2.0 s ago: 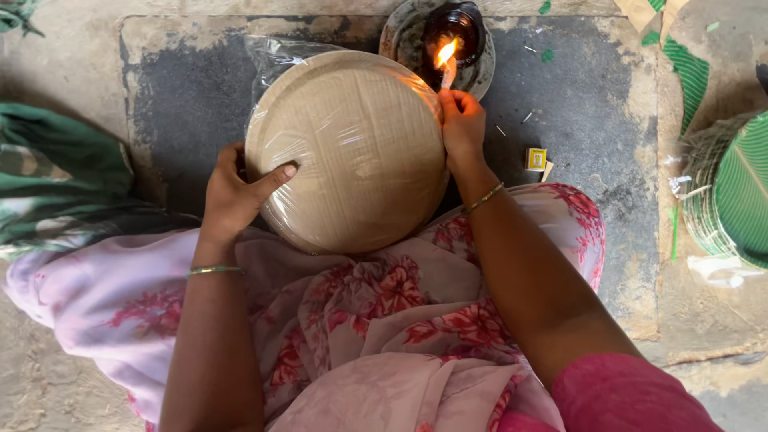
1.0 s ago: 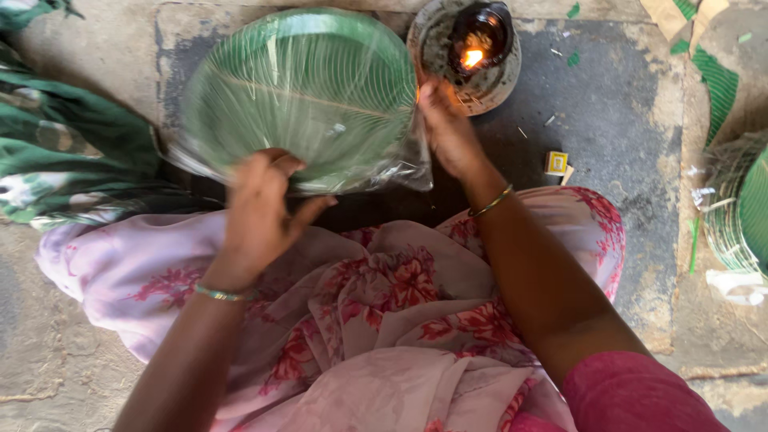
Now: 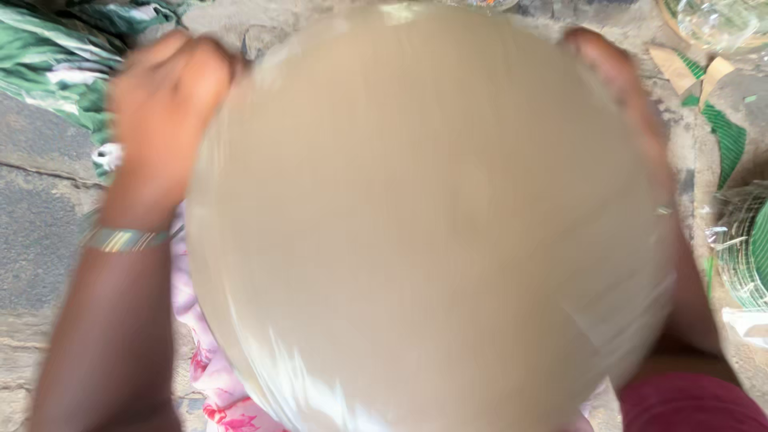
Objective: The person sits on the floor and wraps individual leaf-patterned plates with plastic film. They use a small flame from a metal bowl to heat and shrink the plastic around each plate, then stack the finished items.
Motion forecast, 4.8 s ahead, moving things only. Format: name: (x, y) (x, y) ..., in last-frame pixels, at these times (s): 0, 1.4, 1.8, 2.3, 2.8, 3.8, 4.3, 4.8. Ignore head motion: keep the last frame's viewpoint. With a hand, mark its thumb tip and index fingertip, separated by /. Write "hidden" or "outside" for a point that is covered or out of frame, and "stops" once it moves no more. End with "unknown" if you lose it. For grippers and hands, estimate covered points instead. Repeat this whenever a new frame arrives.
plastic-wrapped pack of green leaf-patterned plates: (430, 222) (434, 131) (468, 151) (436, 157) (398, 135) outside (311, 20) (311, 20)
left hand: (254, 92)/(235, 76) (334, 44)/(333, 57) (464, 96)/(447, 97) (360, 168)/(343, 170) (316, 150)/(291, 124) (322, 150)/(292, 113) (337, 152)/(327, 131) (390, 100)/outside
right hand: (548, 88)/(536, 91) (474, 138)/(479, 113) (471, 123)/(467, 114) (502, 109)/(499, 114) (487, 131)/(474, 120) (335, 43)/outside unknown

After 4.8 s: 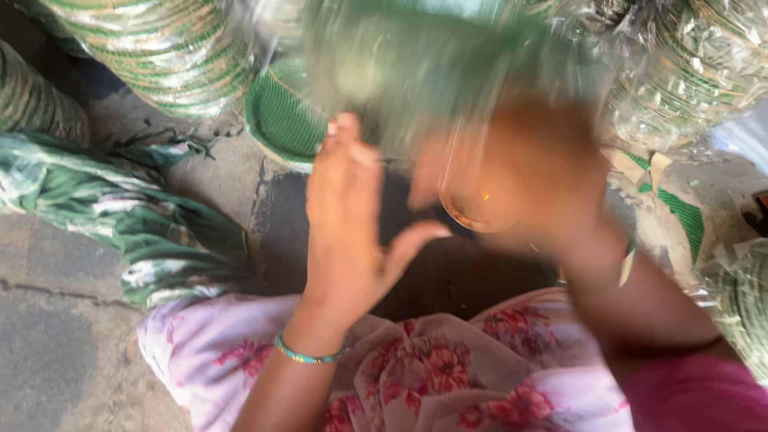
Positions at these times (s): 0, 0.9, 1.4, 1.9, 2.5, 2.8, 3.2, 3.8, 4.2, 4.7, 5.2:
plastic-wrapped pack of green leaf-patterned plates: (450, 60) (380, 214) (376, 226) (387, 230) (400, 180) (399, 275) (412, 264) (420, 262) (456, 293) (441, 281) (415, 260)
left hand: (413, 228)/(371, 167) (267, 278)/(280, 263) (346, 264)/(316, 278) (338, 295)/(339, 300) (306, 219)/(306, 211) (327, 204)/(326, 199) (376, 185)/(370, 187) (383, 186)/(382, 191) (435, 216)/(425, 224) (324, 203)/(341, 221) (366, 274)/(345, 260)
right hand: (417, 220)/(438, 182) (500, 250)/(505, 253) (431, 261)/(443, 264) (465, 271)/(465, 282) (467, 223)/(459, 228) (474, 222)/(478, 227) (479, 218)/(479, 213) (480, 245)/(489, 224) (452, 238)/(450, 231) (473, 232)/(476, 228) (486, 217)/(485, 218)

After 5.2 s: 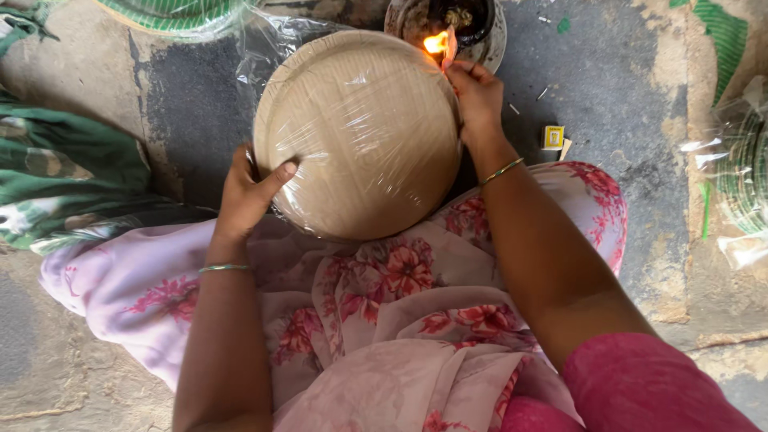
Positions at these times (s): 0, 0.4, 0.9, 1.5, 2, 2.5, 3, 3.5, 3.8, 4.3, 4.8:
plastic-wrapped pack of green leaf-patterned plates: (356, 136) (344, 138) (280, 117) (295, 107) outside (346, 136) (365, 139) (338, 179) (357, 173) (365, 140) (252, 143)
left hand: (291, 164)/(268, 147) (258, 155)/(241, 136) (302, 212)/(252, 172) (243, 201)/(245, 197) (140, 103)/(140, 91) (240, 68)/(239, 73) (264, 64)/(265, 75) (331, 91)/(332, 86) (255, 68)/(245, 52) (295, 154)/(277, 151) (275, 205)/(210, 185)
right hand: (446, 62)/(446, 65) (440, 63)/(439, 62) (401, 95)/(399, 74) (406, 160)/(410, 160) (433, 59)/(417, 60) (431, 52)/(426, 57) (438, 59)/(453, 55) (390, 126)/(379, 93) (385, 99)/(385, 97) (442, 62)/(440, 65) (423, 77)/(374, 56)

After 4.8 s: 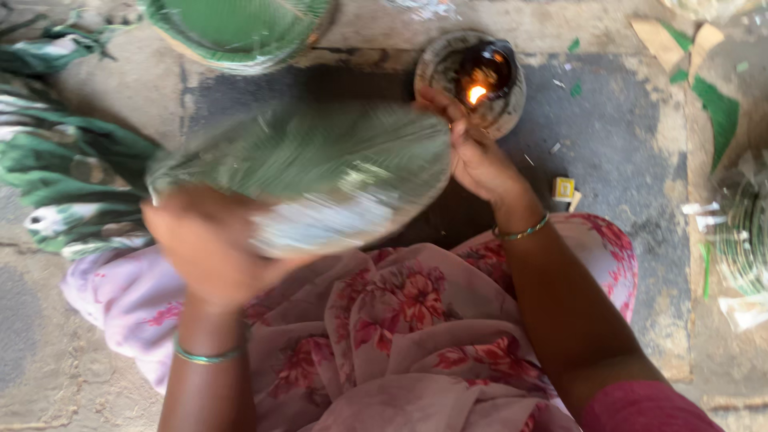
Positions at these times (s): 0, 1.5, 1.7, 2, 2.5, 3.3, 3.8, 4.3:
plastic-wrapped pack of green leaf-patterned plates: (306, 174) (232, 45) stops
plastic-wrapped pack of green leaf-patterned plates: hidden hidden outside (313, 251) (329, 145) (331, 142) (449, 362) (350, 191)
right hand: (462, 127)/(412, 103) (592, 70)/(586, 34) (594, 75)/outside (475, 123)/(457, 107) (432, 203)/(436, 200) (420, 186)/(419, 202) (580, 197)/(573, 177) (461, 136)/(452, 136)

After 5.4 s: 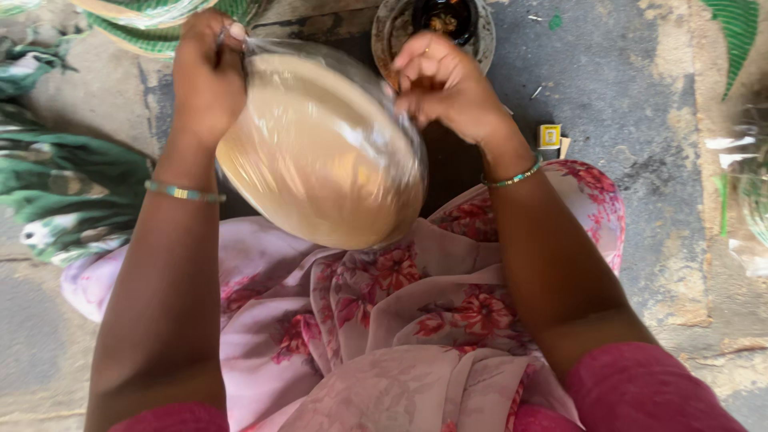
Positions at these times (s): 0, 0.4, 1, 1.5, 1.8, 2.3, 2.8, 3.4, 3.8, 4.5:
plastic-wrapped pack of green leaf-patterned plates: (322, 146) (318, 189) (344, 216) (368, 142) (356, 149) (304, 169) (277, 121) (283, 118) (288, 243) (334, 135)
left hand: (236, 36)/(238, 41) (209, 115)/(210, 126) (303, 130)/(299, 130) (286, 177)/(289, 177) (291, 178)/(275, 161) (229, 198)/(209, 165) (293, 217)/(258, 187) (245, 210)/(241, 223) (117, 278)/(106, 273) (217, 87)/(209, 85)
right hand: (398, 101)/(400, 67) (402, 168)/(367, 132) (346, 140)/(340, 132) (447, 57)/(444, 55) (433, 68)/(433, 68) (404, 126)/(410, 111) (370, 131)/(379, 115) (380, 172)/(392, 184) (470, 179)/(453, 171) (437, 53)/(435, 57)

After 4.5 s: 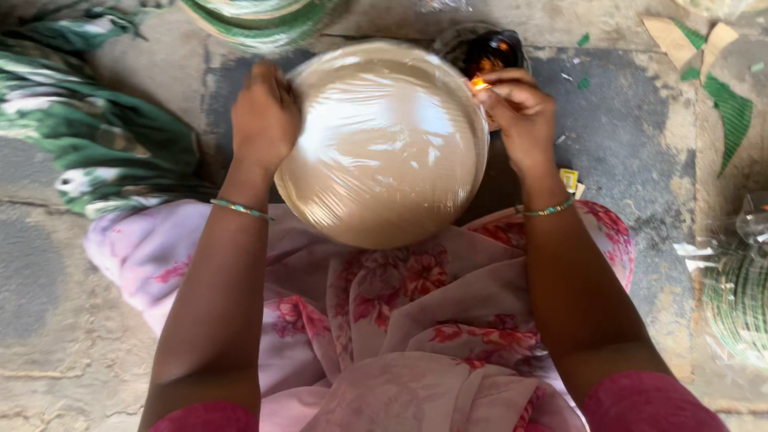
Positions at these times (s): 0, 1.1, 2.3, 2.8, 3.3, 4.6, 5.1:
plastic-wrapped pack of green leaf-patterned plates: (380, 144) (368, 167) (380, 153) (217, 100) outside outside outside
left hand: (285, 81)/(278, 78) (314, 86)/(322, 77) (306, 156)/(286, 148) (262, 168)/(198, 129) (191, 127)/(117, 101) (190, 107)/(156, 93) (215, 121)/(191, 105)
right hand: (487, 90)/(485, 94) (428, 137)/(418, 117) (475, 106)/(475, 106) (377, 148)/(372, 98) outside outside unknown

